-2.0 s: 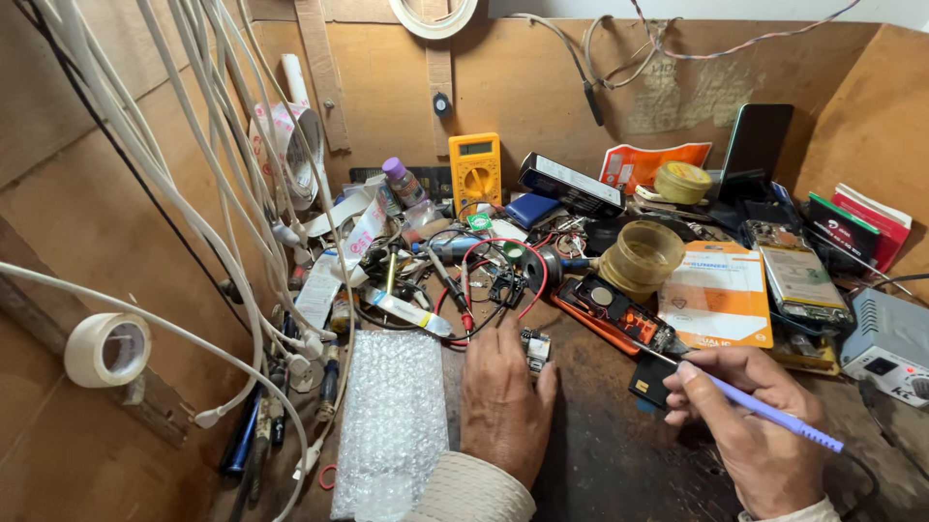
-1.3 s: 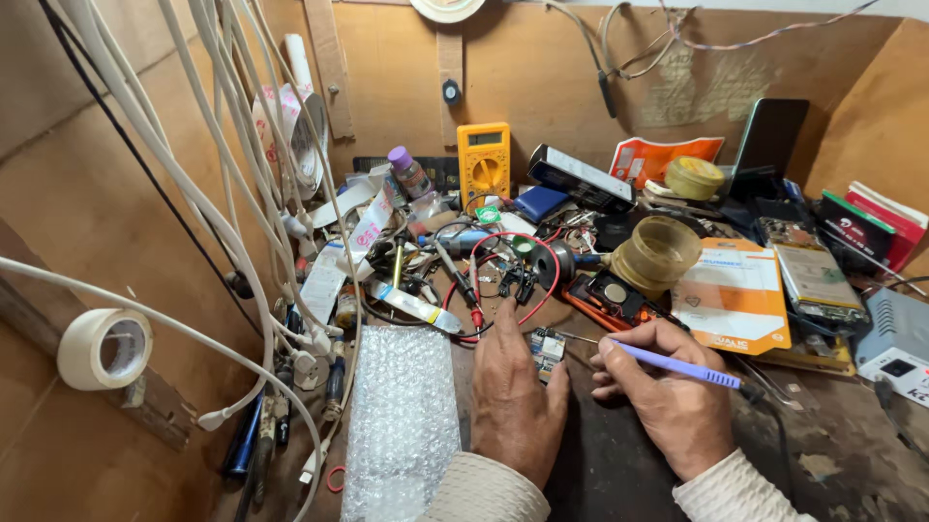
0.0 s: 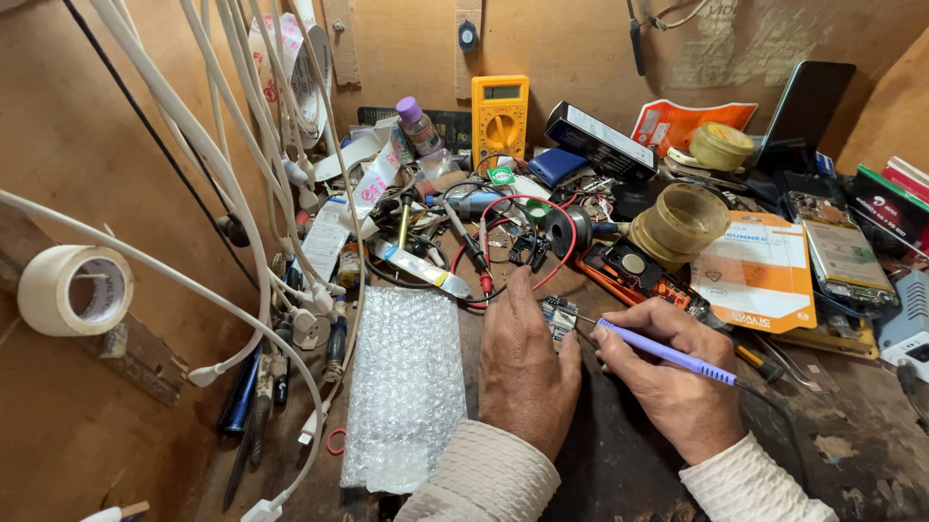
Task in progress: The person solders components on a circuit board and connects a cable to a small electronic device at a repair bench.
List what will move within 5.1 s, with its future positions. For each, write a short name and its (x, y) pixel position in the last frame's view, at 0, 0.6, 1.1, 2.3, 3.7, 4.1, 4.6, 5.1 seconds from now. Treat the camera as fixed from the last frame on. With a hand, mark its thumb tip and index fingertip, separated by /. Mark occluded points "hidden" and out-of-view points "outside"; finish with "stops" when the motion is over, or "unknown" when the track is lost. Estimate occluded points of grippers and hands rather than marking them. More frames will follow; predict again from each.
purple soldering iron: (656, 348) (659, 348) (656, 349) (704, 345) (687, 341) (678, 342) stops
phone circuit board with small screen: (560, 320) (558, 319) (560, 320) (562, 327) (579, 322) stops
left hand: (568, 335)/(523, 268) (567, 333)/(520, 268) (567, 336)/(521, 268) (580, 340)/(504, 261) (603, 381)/(589, 345) (604, 376)/(588, 345) stops
right hand: (601, 338)/(606, 325) (602, 337)/(608, 324) (600, 336)/(606, 324) (631, 322)/(636, 313) (618, 326)/(621, 323) (613, 328)/(616, 324) stops

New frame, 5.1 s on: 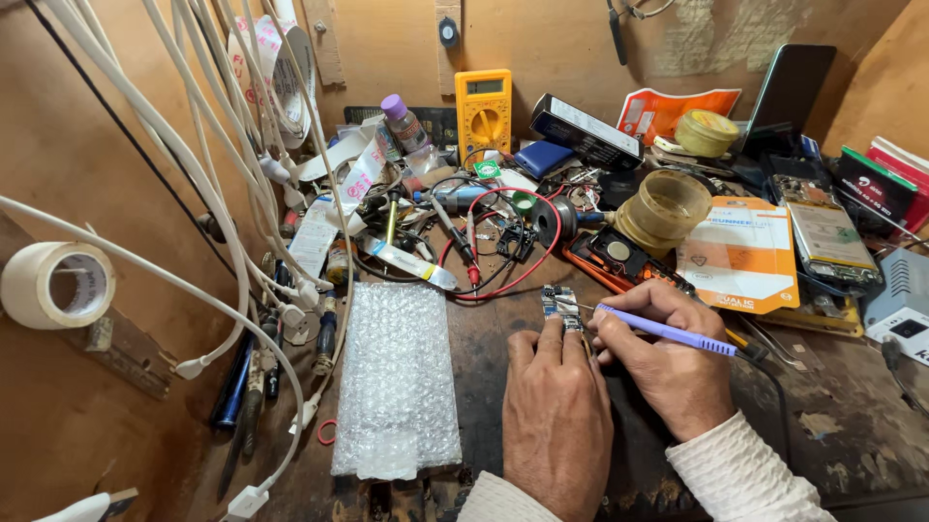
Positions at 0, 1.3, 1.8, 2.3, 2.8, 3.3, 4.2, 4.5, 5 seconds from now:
purple soldering iron: (656, 328) outside outside outside outside outside hidden hidden hidden
phone circuit board with small screen: (563, 312) (602, 330) (602, 330) (602, 330) (602, 330) (594, 329) (580, 328) (579, 333) (576, 335)
left hand: (588, 363)/(571, 331) (671, 361)/(650, 291) outside outside outside (649, 222)/(645, 207) (474, 234)/(428, 196) (459, 225)/(433, 215) (476, 230)/(454, 220)
right hand: (600, 318)/(605, 309) (852, 312)/(839, 293) outside outside outside (785, 283)/(753, 283) (557, 358)/(581, 307) (559, 358)/(580, 319) (560, 358)/(582, 321)

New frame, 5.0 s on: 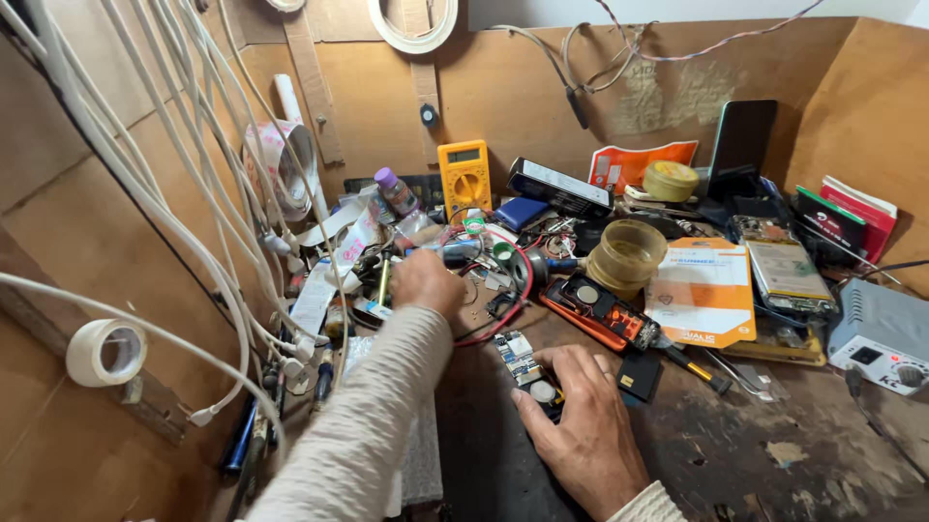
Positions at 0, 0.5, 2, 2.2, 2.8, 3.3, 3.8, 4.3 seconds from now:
red multimeter probe: hidden (438, 251) (489, 307) (561, 282) (581, 287) (579, 292) (577, 315) (567, 321)
black multimeter probe: hidden (420, 255) (462, 303) (444, 316) (445, 313) (425, 319) (432, 318) (445, 324)
left hand: (456, 281)/(436, 273) (434, 263)/(446, 271) (485, 321)/(490, 318) (472, 321)/(482, 322) (467, 324)/(468, 313) (456, 326)/(456, 317) (460, 326)/(454, 321) (474, 329)/(464, 323)
right hand: (522, 395)/(542, 360) (518, 398)/(537, 360) (511, 335)/(511, 318) (549, 312)/(542, 319) (560, 322)/(551, 329) (550, 323)/(547, 317) (547, 325)/(545, 325) (537, 333)/(537, 333)

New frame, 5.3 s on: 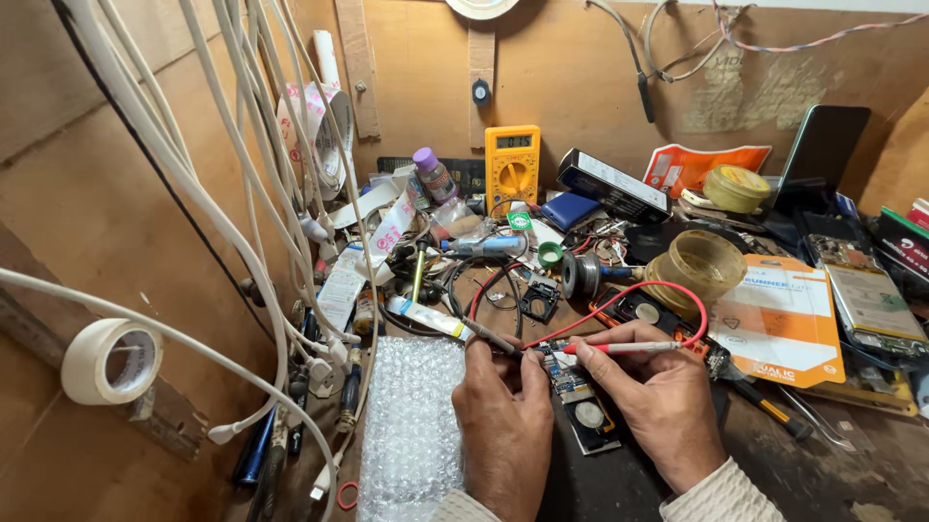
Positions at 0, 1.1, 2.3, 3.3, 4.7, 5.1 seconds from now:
phone circuit board with small screen: (578, 397) (578, 397) (578, 397) (578, 397) (603, 420) (601, 420)
red multimeter probe: (617, 348) (612, 346) (607, 345) (618, 347) (478, 316) (478, 316)
black multimeter probe: (492, 338) (492, 337) (485, 335) (480, 336) (443, 296) (443, 296)
left hand: (536, 354)/(519, 349) (533, 352)/(517, 345) (526, 352)/(508, 336) (526, 347)/(511, 335) (584, 442)/(622, 393) (578, 452)/(594, 394)
right hand: (583, 352)/(579, 347) (576, 351)/(573, 350) (578, 351)/(574, 347) (583, 350)/(581, 341) (721, 409)/(738, 400) (694, 415)/(737, 392)

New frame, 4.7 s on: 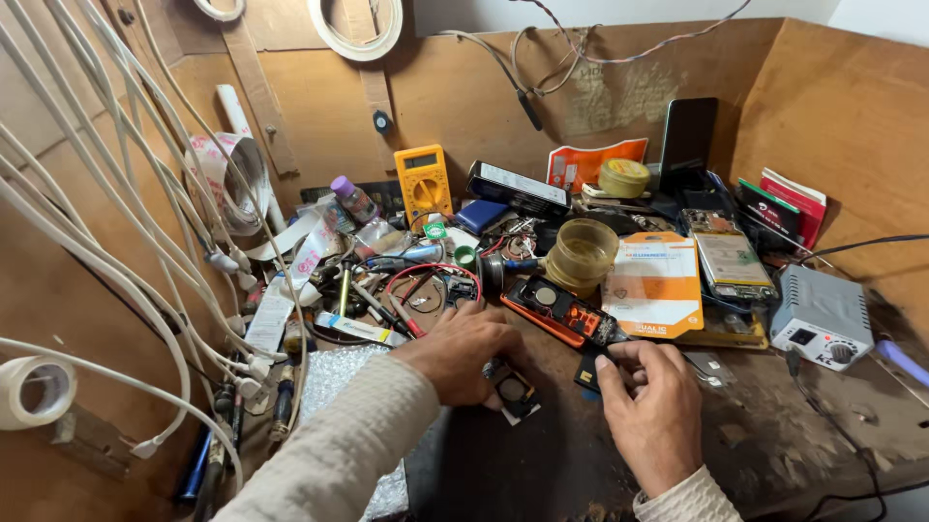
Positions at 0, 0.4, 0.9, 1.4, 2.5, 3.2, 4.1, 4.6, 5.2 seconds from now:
phone circuit board with small screen: (509, 389) (514, 390) (498, 356) (493, 351) (485, 378) (484, 374) (475, 374) stops
left hand: (494, 409)/(522, 363) (494, 420)/(506, 369) (518, 359)/(504, 342) (488, 336)/(486, 341) (473, 346)/(484, 330) (479, 340)/(454, 296) (497, 418)/(465, 351) stops
right hand: (600, 362)/(615, 353) (582, 372)/(616, 347) (577, 372)/(615, 350) (542, 381)/(556, 357) (504, 422)/(521, 374) (540, 392)/(542, 380) (534, 395)/(529, 388) (534, 394)/(530, 387) (535, 390)/(533, 378)

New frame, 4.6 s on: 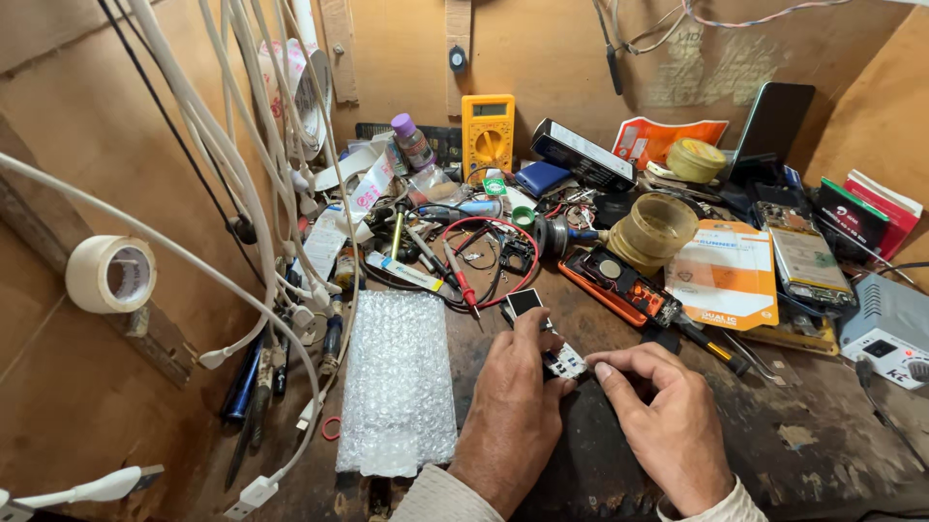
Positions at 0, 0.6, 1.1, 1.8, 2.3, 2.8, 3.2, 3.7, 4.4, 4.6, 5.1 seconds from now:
left hand: (563, 385)/(540, 313) (562, 384)/(541, 314) (545, 384)/(540, 312) (540, 383)/(541, 316) (539, 382)/(541, 323) (537, 385)/(544, 325) (533, 384)/(542, 325) (561, 371)/(549, 327) (566, 364)/(583, 313) (565, 359)/(582, 305) (536, 333)/(521, 306)
right hand: (603, 370)/(597, 362) (607, 365)/(604, 353) (601, 373)/(578, 359) (601, 372)/(576, 358) (600, 373)/(571, 358) (599, 370)/(571, 357) (600, 373)/(572, 351) (585, 367)/(579, 346) (584, 392)/(602, 353) (581, 380)/(602, 359) (566, 379)/(593, 359)

